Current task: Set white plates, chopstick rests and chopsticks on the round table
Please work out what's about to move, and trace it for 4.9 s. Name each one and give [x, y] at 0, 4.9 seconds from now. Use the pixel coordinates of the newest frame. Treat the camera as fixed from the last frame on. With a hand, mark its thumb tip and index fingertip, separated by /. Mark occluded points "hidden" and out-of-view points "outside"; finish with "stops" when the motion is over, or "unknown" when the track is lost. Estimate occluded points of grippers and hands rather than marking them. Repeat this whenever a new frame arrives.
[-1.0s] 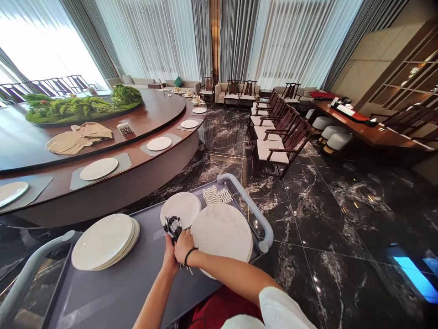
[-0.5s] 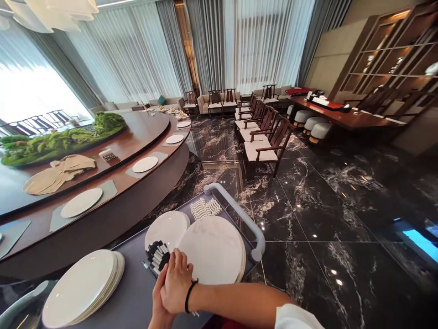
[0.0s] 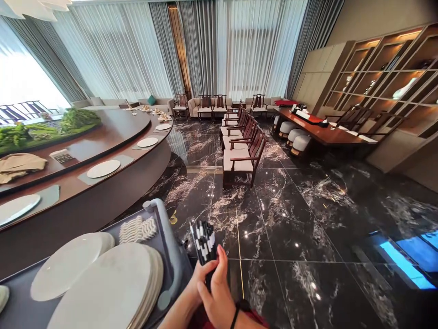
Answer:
left hand: [213, 267]/[212, 261] [141, 190]/[142, 199]
right hand: [201, 288]/[217, 253] [68, 213]/[70, 217]

